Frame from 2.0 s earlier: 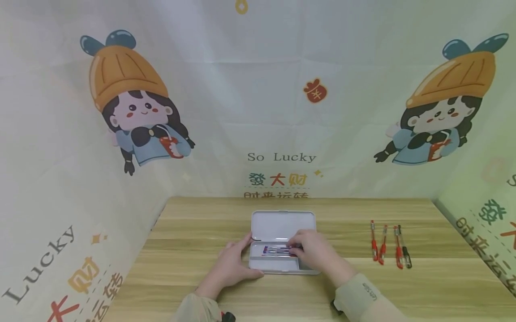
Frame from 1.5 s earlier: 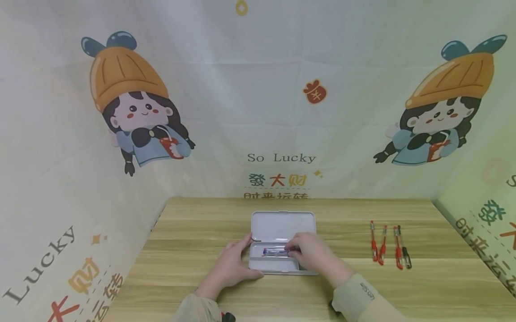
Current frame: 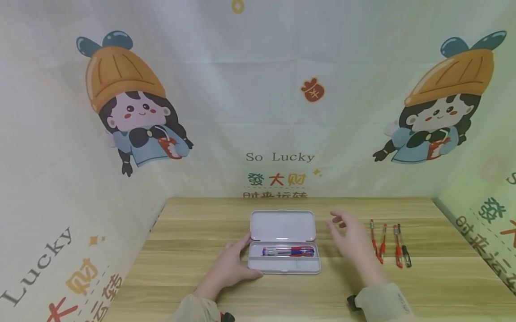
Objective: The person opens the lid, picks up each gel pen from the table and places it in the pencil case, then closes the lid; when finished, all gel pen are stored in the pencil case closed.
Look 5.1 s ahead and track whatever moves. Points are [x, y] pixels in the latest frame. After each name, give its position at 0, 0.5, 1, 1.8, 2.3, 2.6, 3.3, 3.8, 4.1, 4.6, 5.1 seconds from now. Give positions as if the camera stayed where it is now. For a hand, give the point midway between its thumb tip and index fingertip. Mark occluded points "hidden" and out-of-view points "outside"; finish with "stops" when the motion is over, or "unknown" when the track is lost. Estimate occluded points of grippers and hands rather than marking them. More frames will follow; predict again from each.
black gel pen: [404, 246] [404, 246] [404, 246] [404, 246] [403, 245] [403, 245] [397, 235] [371, 223] [348, 223] [310, 230] [288, 240]
right hand: [318, 212] [343, 210] [367, 214] [388, 228] [390, 242] [389, 244] [384, 235] [361, 225] [340, 225] [309, 230] [291, 236]

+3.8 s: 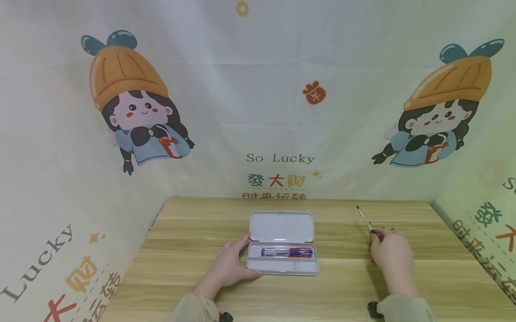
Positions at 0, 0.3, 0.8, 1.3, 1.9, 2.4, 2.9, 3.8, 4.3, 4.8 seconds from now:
black gel pen: [369, 224] [347, 224] [309, 231] [288, 241] [284, 249] stops
right hand: [359, 227] [339, 226] [308, 231] [291, 237] [284, 241] [284, 242] [284, 236] [320, 214] [345, 214] [371, 219]

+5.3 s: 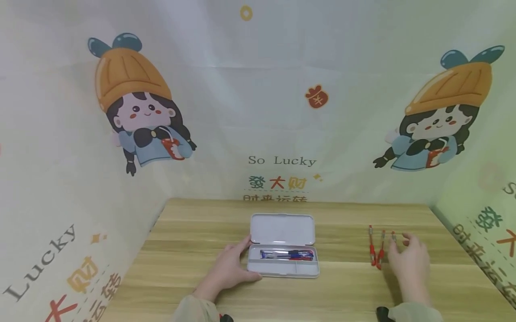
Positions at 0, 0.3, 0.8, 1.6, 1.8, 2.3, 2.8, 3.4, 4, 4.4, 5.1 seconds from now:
red gel pen: [394, 241] [394, 241] [396, 249] [395, 247] [388, 242] [365, 231] [338, 227] [296, 237] [281, 244] [280, 248] [280, 249]
right hand: [382, 231] [384, 237] [384, 245] [378, 244] [373, 238] [353, 232] [331, 226] [295, 235] [281, 240] stops

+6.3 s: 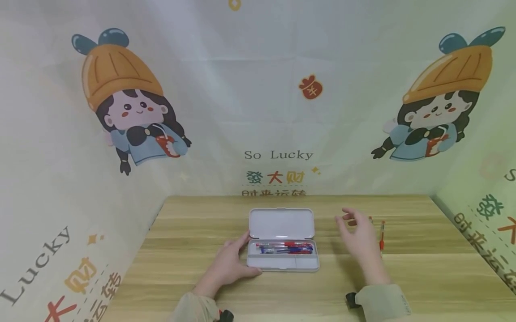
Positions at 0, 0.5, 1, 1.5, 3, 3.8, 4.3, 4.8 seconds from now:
red gel pen: [382, 241] [382, 241] [382, 241] [382, 241] [380, 234] [348, 222] [321, 221] [292, 233]
right hand: [327, 209] [352, 210] [364, 217] [369, 225] [366, 231] [338, 223] [315, 221] [292, 232]

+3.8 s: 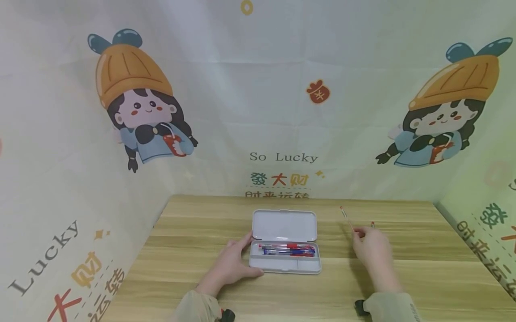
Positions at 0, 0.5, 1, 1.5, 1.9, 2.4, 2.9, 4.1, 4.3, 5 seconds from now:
red gel pen: [352, 225] [325, 223] [296, 235] [284, 243] [283, 247] stops
right hand: [341, 226] [318, 224] [295, 234] [284, 240] [280, 242] [280, 238] [295, 225] [345, 214] [351, 215] [363, 228]

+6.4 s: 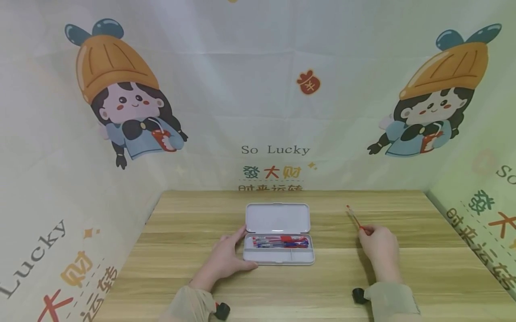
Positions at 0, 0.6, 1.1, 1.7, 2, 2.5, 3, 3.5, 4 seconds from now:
red gel pen: [360, 225] [335, 216] [311, 215] [282, 230] [278, 237] [276, 241] stops
right hand: [348, 225] [327, 216] [307, 214] [283, 229] [277, 234] [275, 238] [274, 239] [275, 225] [289, 196]

